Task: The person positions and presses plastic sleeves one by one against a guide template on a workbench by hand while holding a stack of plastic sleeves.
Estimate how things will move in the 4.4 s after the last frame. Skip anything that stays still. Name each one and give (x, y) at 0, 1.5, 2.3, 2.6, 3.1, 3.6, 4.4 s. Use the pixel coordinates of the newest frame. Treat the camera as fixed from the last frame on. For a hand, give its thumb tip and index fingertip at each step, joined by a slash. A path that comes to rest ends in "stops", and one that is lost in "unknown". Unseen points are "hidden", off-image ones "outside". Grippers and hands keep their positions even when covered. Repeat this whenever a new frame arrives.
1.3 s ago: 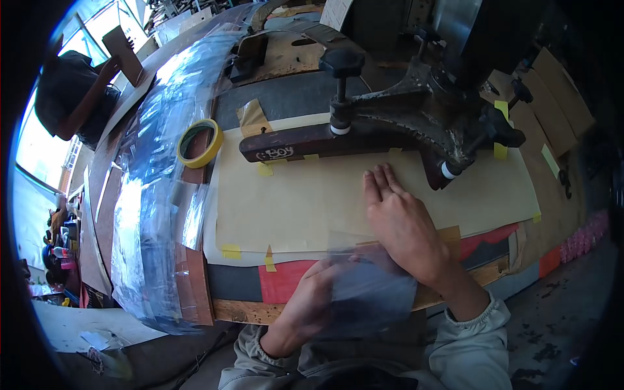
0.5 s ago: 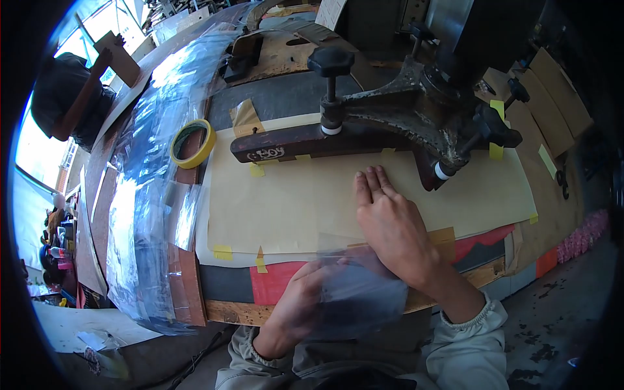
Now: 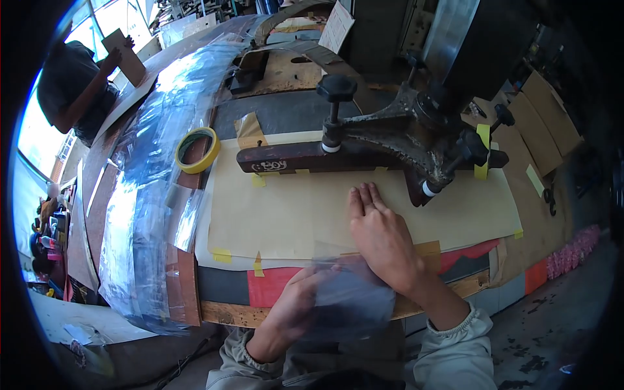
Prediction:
stack of clear plastic sleeves: (349, 297) (348, 299) (350, 300) (350, 300) (350, 302) (349, 311) (344, 386)
single clear plastic sleeve: (349, 220) hidden (351, 220) (352, 221) (350, 220) (353, 224) (347, 329)
left hand: (331, 272)/(340, 266) (336, 269)/(348, 269) (335, 269)/(347, 267) (334, 271)/(346, 268) (335, 273)/(343, 265) (334, 266)/(343, 260) (329, 385)/(349, 370)

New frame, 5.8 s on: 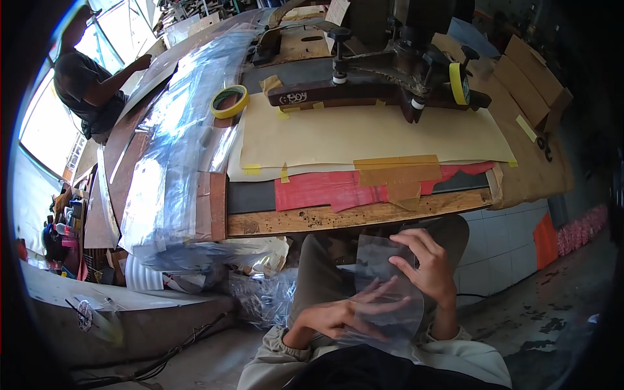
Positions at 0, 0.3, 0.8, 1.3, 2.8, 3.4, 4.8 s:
stack of clear plastic sleeves: (378, 320) (383, 307) (389, 291) (384, 282) (385, 281) (384, 285) (388, 281)
single clear plastic sleeve: (390, 278) (395, 240) (387, 229) (380, 218) (381, 215) (381, 220) (382, 221)
left hand: (347, 345)/(384, 340) (359, 313)/(400, 304) (372, 301)/(401, 290) (368, 297)/(395, 288) (359, 291)/(392, 288) (370, 297)/(393, 288) (368, 295)/(391, 283)
right hand: (392, 261)/(396, 236) (401, 206)/(398, 184) (383, 200)/(383, 180) (363, 192)/(356, 171) (358, 188)/(354, 168) (359, 192)/(354, 176) (355, 191)/(362, 180)

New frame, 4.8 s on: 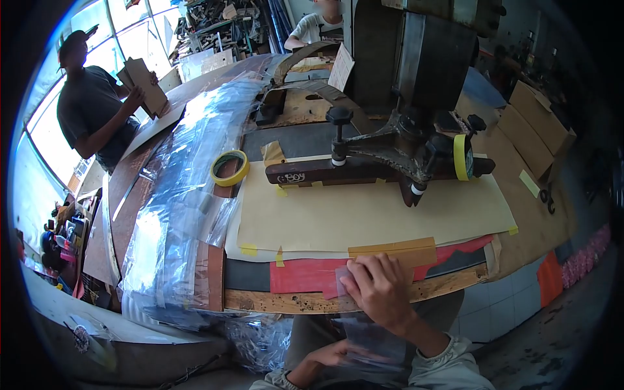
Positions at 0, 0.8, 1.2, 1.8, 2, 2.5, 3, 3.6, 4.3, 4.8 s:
stack of clear plastic sleeves: (375, 355) (382, 357) (383, 355) (382, 357) (385, 358) (376, 348) (374, 348) (372, 351) (386, 365) (369, 353)
single clear plastic sleeve: (371, 306) (375, 300) (375, 301) (373, 301) (375, 297) (378, 285) (378, 285) (379, 287) (381, 339) (378, 289)
left hand: (354, 368)/(379, 356) (369, 367)/(393, 356) (371, 368)/(396, 355) (373, 367)/(394, 356) (373, 364)/(393, 354) (366, 359)/(386, 347) (366, 358)/(384, 347) (363, 359)/(381, 348) (366, 387)/(385, 375) (369, 356)/(385, 338)
right hand: (346, 281)/(354, 271) (367, 269)/(382, 251) (373, 268)/(384, 256) (372, 271)/(382, 259) (382, 273)/(392, 251) (388, 260)/(396, 241) (389, 258)/(400, 240) (392, 254)/(404, 241) (379, 356)/(378, 348) (393, 228)/(397, 229)

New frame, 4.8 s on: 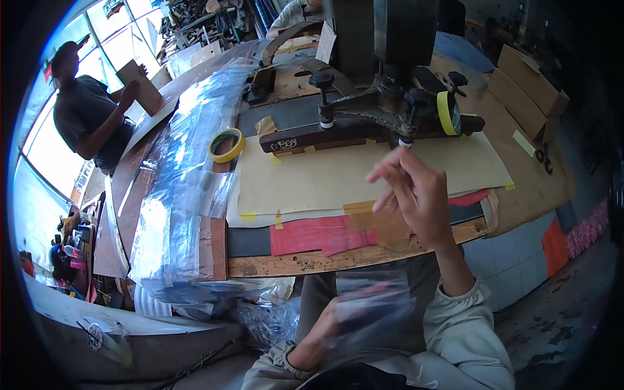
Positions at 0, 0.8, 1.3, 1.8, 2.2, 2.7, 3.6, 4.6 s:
stack of clear plastic sleeves: (372, 310) (368, 262) (367, 255) (373, 259) (365, 255) (361, 256) (360, 246) (361, 239)
single clear plastic sleeve: (371, 234) (360, 197) (357, 185) (359, 186) (357, 183) (356, 188) (356, 183) (355, 178)
left hand: (372, 312)/(387, 294) (352, 236)/(362, 235) (353, 245)/(362, 239) (354, 248)/(369, 243) (354, 244)/(367, 237) (339, 246)/(359, 238) (335, 225)/(342, 223) (340, 226)/(352, 220)
right hand: (378, 171)/(383, 173) (331, 213)/(343, 179) (331, 206)/(341, 164) (327, 199)/(344, 162) (326, 199)/(344, 164) (329, 200)/(348, 173) (330, 188)/(345, 156) (332, 186)/(345, 155)

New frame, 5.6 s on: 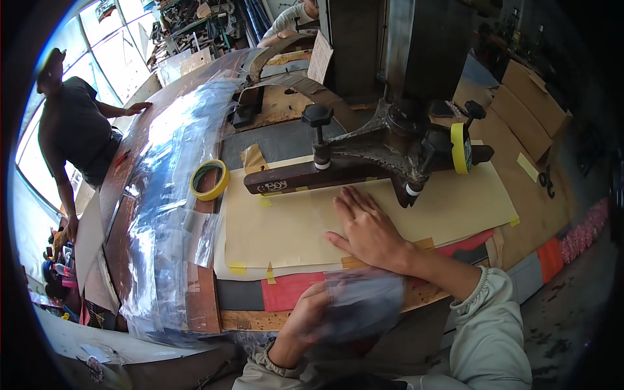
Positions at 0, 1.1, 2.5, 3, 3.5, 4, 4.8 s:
right hand: (329, 234)/(342, 198) (330, 233)/(342, 196) (330, 233)/(342, 197) (329, 232)/(341, 196) (337, 229)/(341, 199) (334, 244)/(346, 236) unknown

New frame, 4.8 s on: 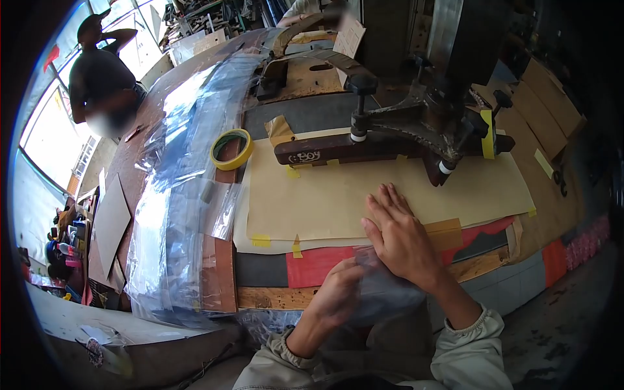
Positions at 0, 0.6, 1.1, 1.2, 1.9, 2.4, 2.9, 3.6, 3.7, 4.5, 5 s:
stack of clear plastic sleeves: (382, 289) (384, 287) (384, 288) (384, 288) (383, 288) (383, 288) (384, 290) (387, 318) (392, 327) stops
single clear plastic sleeve: hidden hidden (382, 211) (383, 211) (382, 211) (382, 211) (384, 211) (396, 231) (399, 239) (387, 244) (386, 260)
left hand: (367, 265)/(379, 256) (366, 264)/(377, 255) (366, 267)/(376, 255) (366, 265)/(377, 254) (364, 267)/(375, 253) (365, 268)/(377, 254) (367, 267)/(377, 252) (372, 294)/(381, 278) (374, 309)/(384, 290) (370, 323)/(382, 309) (373, 324)/(384, 311)

